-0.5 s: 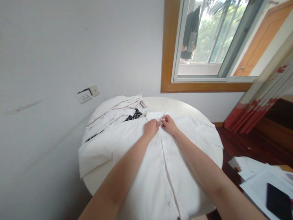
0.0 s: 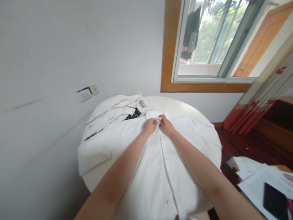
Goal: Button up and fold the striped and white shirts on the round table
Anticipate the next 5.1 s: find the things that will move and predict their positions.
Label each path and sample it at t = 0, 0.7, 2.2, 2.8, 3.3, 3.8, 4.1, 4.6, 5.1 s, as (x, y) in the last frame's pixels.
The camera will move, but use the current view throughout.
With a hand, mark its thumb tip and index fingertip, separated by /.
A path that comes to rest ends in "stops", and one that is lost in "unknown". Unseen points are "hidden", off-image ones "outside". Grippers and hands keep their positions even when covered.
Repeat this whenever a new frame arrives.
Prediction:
right hand: (162, 123)/(159, 118) (162, 123)/(161, 117) (161, 123)/(159, 118) (161, 123)/(159, 117) (161, 123)/(161, 121) (161, 123)/(159, 125) stops

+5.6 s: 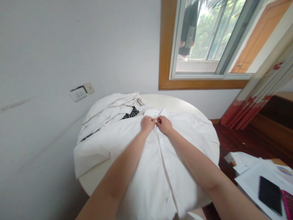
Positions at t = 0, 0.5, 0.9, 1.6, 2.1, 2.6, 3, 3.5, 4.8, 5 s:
white button-up shirt: (160, 155) (160, 153) (160, 154) (160, 154) (160, 154) (160, 154) (160, 153) (160, 154) (159, 147) (158, 147)
left hand: (155, 118)/(153, 121) (153, 117)/(152, 120) (153, 117)/(153, 120) (153, 118)/(153, 120) (155, 118)/(154, 120) (154, 117)/(154, 121) (154, 117)/(154, 121) (154, 120)/(154, 118) (153, 125)/(154, 123) (152, 124)/(154, 123)

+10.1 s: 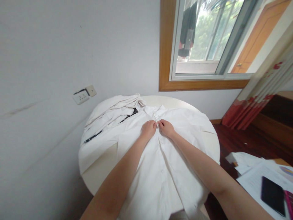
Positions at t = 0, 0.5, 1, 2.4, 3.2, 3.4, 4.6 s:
white button-up shirt: (160, 146) (160, 146) (160, 146) (159, 141) (158, 139) (158, 140) (158, 144)
left hand: (156, 123)/(155, 126) (156, 126)/(156, 126) (153, 125)/(154, 121) (152, 117)/(153, 116) (154, 114)/(153, 111) (154, 120)/(154, 113) (149, 130)/(147, 124)
right hand: (159, 122)/(159, 126) (159, 123)/(160, 127) (164, 124)/(161, 122) (164, 130)/(164, 123) unknown

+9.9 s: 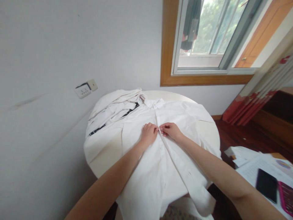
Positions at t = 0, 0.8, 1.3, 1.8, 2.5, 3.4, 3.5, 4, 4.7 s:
right hand: (160, 129)/(159, 129) (161, 130)/(160, 130) (162, 130)/(160, 131) (161, 128)/(159, 128) (161, 129)/(158, 129) (161, 130)/(159, 126) (161, 130)/(160, 127) (161, 126)/(160, 129) (164, 124)/(163, 127)

